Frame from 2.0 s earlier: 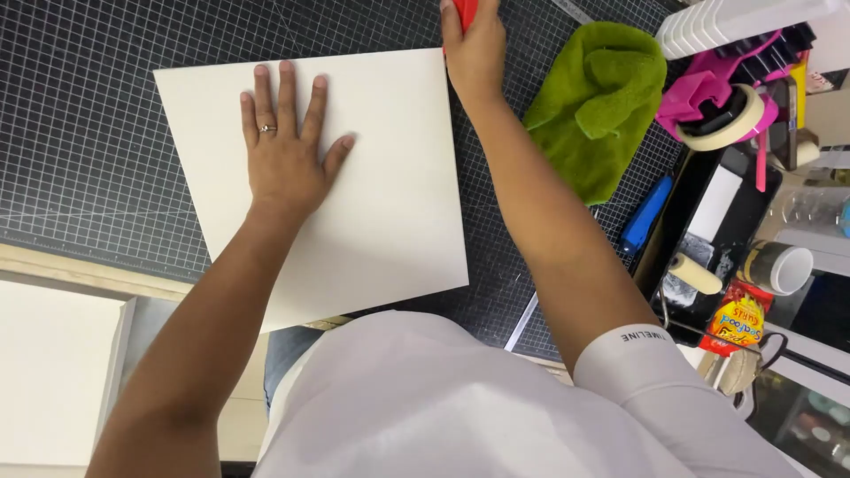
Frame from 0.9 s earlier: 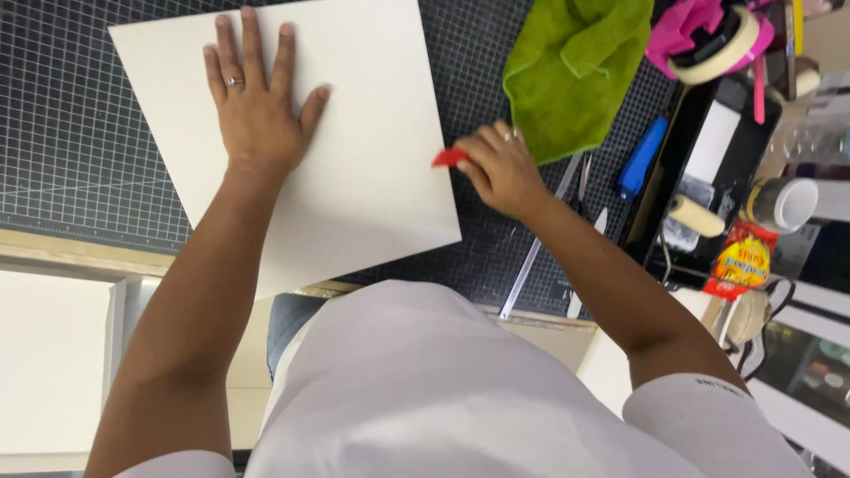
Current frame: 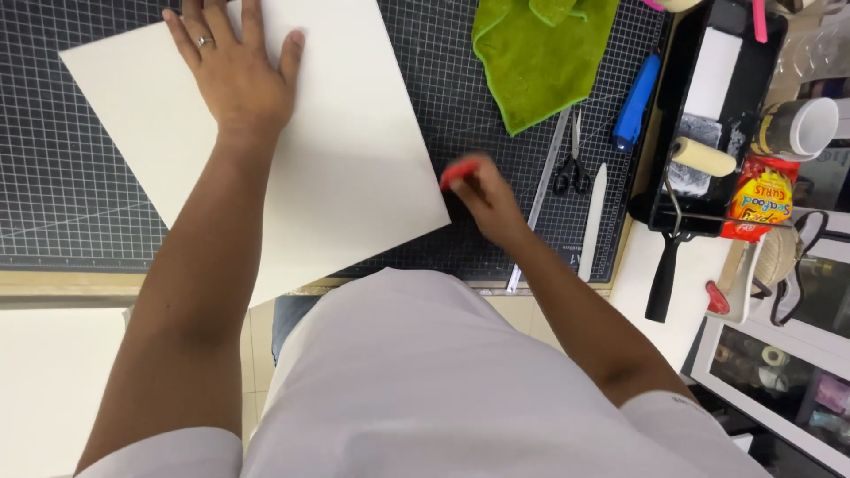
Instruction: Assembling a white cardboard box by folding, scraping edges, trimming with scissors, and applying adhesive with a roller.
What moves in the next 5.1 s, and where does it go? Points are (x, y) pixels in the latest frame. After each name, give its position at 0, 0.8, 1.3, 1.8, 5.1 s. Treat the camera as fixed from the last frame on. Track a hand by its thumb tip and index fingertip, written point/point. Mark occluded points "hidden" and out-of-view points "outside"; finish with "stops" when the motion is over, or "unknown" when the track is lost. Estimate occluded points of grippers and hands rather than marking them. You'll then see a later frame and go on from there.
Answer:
white cardboard box: (279, 119) (274, 136) (275, 133) (266, 152) hidden
red plastic scraper: (460, 173) outside outside outside (469, 177)
left hand: (299, 26)/outside (295, 32)/outside (293, 28)/outside (270, 302)/(246, 213) unknown
right hand: (454, 183)/(448, 177) outside outside outside (452, 186)/(467, 178)

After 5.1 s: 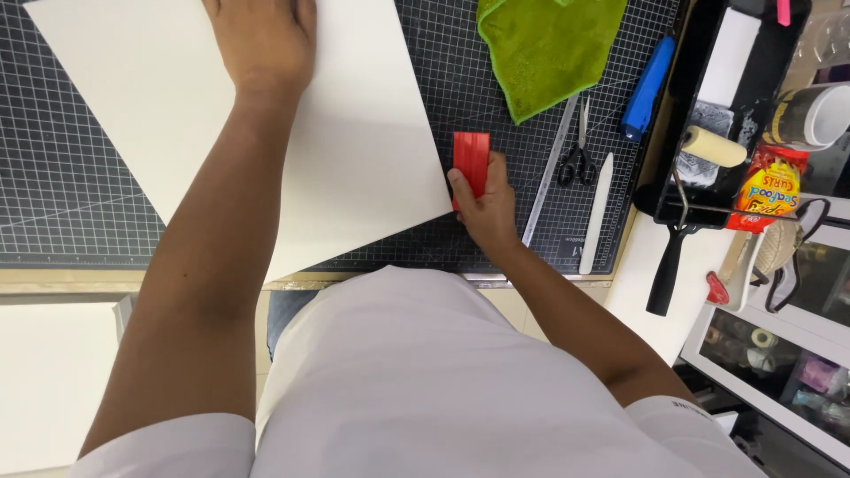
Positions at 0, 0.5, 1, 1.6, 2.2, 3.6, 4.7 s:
red plastic scraper: (470, 165) (457, 126) outside (435, 53) outside (391, 31) (440, 156)
right hand: (452, 175)/(467, 165) (439, 134)/(456, 127) (401, 12)/(424, 4) (415, 59)/(434, 49) outside (405, 31)/(393, 17) (447, 148)/(447, 138)

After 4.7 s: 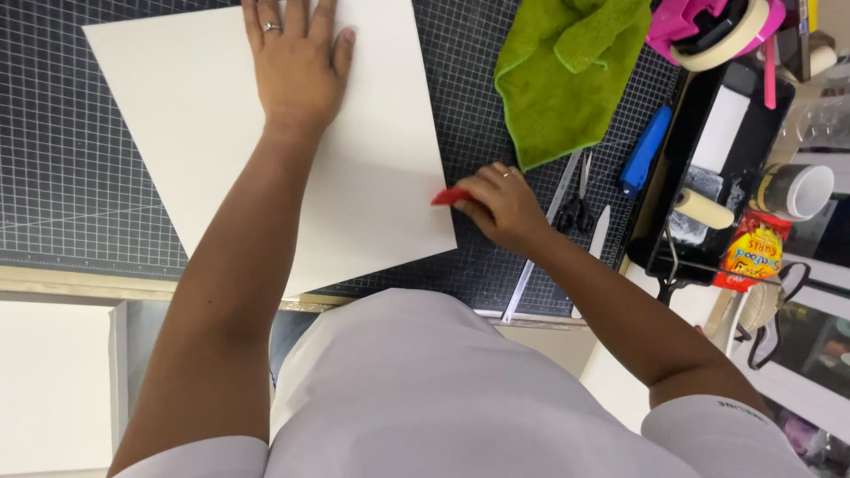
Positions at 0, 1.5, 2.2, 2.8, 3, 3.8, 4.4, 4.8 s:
red plastic scraper: (452, 197) (450, 82) (451, 77) (446, 72) (446, 64) (453, 96) (453, 86) (452, 80)
left hand: (348, 27)/outside (344, 27)/outside (344, 26)/outside (343, 27)/outside (343, 27)/outside (342, 27)/(325, 4) (343, 27)/outside (342, 28)/(325, 8)
right hand: (460, 190)/(460, 180) (445, 76)/(450, 75) (444, 68)/(452, 69) (439, 64)/(447, 66) (438, 60)/(447, 62) (446, 92)/(453, 91) (444, 79)/(452, 81) (444, 70)/(452, 74)

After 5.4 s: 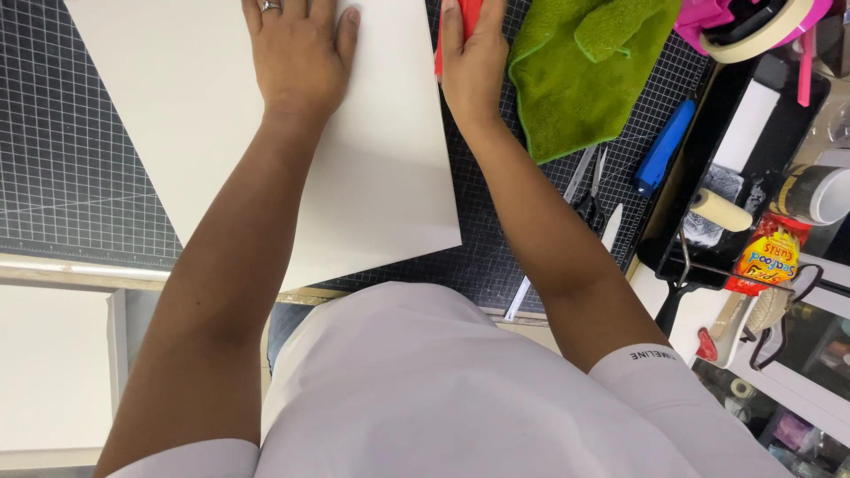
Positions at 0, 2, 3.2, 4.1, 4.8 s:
white cardboard box: (290, 114) hidden (288, 131) (281, 132) (282, 135)
red plastic scraper: (458, 20) (507, 197) (474, 147) (470, 95) (465, 97)
right hand: (453, 4)/outside (505, 199)/(510, 188) (467, 150)/(484, 137) (460, 92)/(477, 84) (456, 95)/(474, 87)

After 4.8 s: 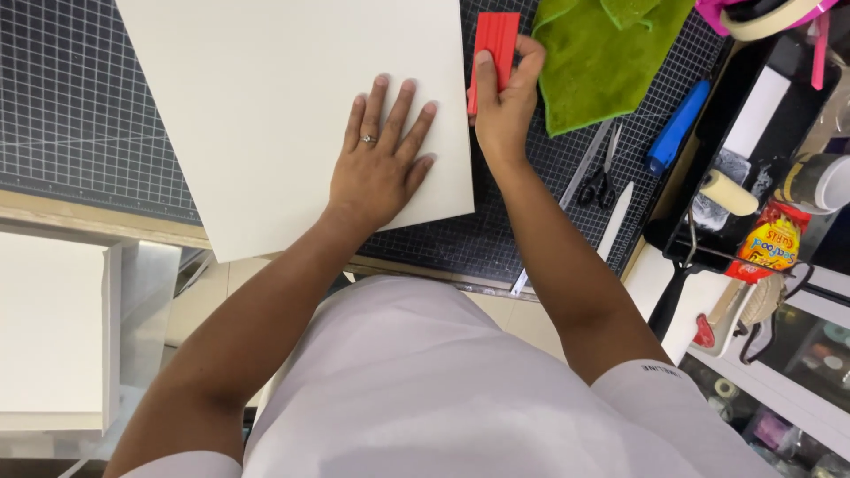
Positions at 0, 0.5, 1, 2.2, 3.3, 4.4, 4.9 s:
red plastic scraper: (494, 60) (493, 36) (493, 44) (447, 18) (474, 199) (494, 121) outside
left hand: (435, 157)/(435, 105) (435, 156)/(435, 104) (434, 156)/(434, 103) (432, 156)/(432, 106) (435, 158)/(429, 103) (431, 86)/(411, 21) (430, 82)/(412, 13)
right hand: (486, 56)/(503, 50) (485, 34)/(501, 28) (485, 40)/(502, 34) (472, 43)/(468, 31) (485, 192)/(484, 185) (489, 129)/(494, 115) outside

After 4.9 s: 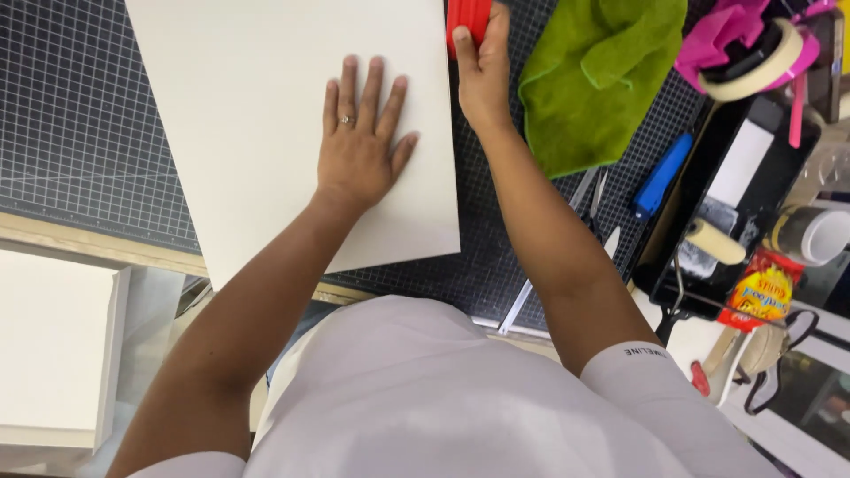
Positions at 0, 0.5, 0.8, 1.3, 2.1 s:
white cardboard box: (308, 126) (306, 127) (304, 115) (322, 119) (311, 107)
red plastic scraper: (466, 21) outside (493, 77) (457, 236) (452, 146)
left hand: (418, 135)/(404, 74) (380, 279)/(403, 196) (228, 235)/(247, 139) (374, 36)/outside (388, 35)/outside
right hand: (462, 27)/outside outside (486, 77)/(496, 85) (467, 236)/(464, 225) (466, 149)/(464, 144)

